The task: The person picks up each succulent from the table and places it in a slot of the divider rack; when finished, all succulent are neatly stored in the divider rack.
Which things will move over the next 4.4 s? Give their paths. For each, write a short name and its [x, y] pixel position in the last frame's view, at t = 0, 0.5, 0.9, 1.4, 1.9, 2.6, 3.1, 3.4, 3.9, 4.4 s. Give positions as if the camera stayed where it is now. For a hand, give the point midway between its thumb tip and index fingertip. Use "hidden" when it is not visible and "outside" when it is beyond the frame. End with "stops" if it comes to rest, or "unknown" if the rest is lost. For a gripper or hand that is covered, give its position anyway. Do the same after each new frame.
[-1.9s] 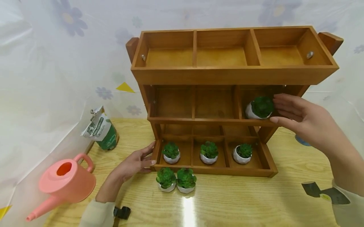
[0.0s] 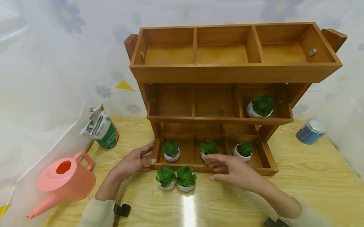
green succulent in white pot: [186, 179] [186, 179] [186, 179] [186, 181] [186, 182] [185, 183] [190, 181] [197, 170] [211, 146] [224, 120]
right hand: [207, 168] [197, 172] [191, 176] [188, 179] [188, 181] [187, 182] [192, 181] [198, 170] [213, 147] [227, 121]

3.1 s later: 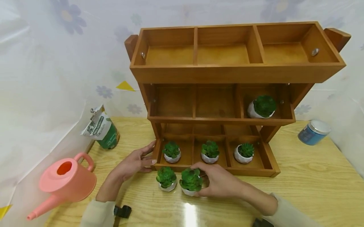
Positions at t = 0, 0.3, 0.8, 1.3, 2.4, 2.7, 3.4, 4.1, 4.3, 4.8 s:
green succulent in white pot: [191, 182] [197, 171] [212, 147] [225, 121] [218, 104] [216, 105] [220, 106] stops
right hand: [193, 182] [199, 171] [214, 148] [228, 122] [222, 104] [221, 105] [227, 105] [228, 125] [219, 135] [186, 166]

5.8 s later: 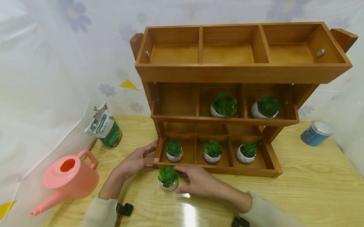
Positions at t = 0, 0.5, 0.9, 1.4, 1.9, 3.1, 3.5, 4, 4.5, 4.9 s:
green succulent in white pot: [168, 178] [166, 181] [166, 181] [168, 176] [171, 164] [178, 124] [177, 109] [175, 101] [173, 103] [172, 103]
right hand: [175, 178] [168, 180] [167, 183] [168, 176] [174, 163] [180, 125] [180, 110] [178, 100] [177, 104] [176, 104]

